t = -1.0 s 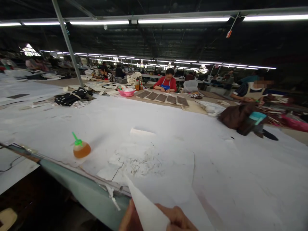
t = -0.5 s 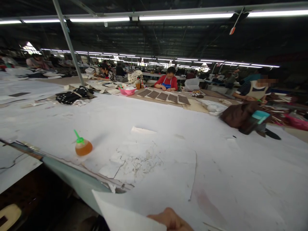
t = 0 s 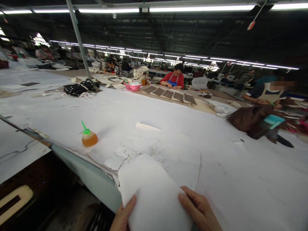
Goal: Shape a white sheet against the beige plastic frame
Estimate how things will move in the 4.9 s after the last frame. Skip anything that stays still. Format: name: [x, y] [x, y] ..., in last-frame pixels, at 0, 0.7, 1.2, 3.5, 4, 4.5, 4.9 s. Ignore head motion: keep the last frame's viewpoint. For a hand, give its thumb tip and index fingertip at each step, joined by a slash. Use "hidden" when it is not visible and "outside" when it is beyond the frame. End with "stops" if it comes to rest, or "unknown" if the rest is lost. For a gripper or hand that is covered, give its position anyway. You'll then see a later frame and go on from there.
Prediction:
white sheet: [153, 198] [143, 200] [137, 203] outside outside outside outside
left hand: [137, 195]/[136, 189] [129, 198]/[129, 186] [122, 199]/[122, 189] outside outside unknown
right hand: [179, 194]/[176, 202] [162, 185]/[164, 189] [156, 186]/[159, 192] unknown

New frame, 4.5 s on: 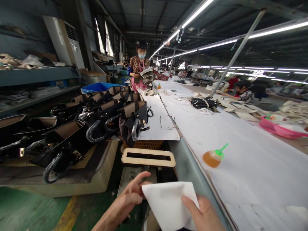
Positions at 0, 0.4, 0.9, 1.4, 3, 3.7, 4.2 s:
white sheet: [172, 194] [167, 170] [153, 154] [147, 152] [144, 158] [139, 181] [152, 182]
left hand: [142, 202]/[151, 176] [140, 174]/[141, 173] [142, 180]/[145, 184] [138, 173]/[138, 169] [130, 146]/[132, 152] [125, 158]/[123, 159] [129, 159]/[134, 156]

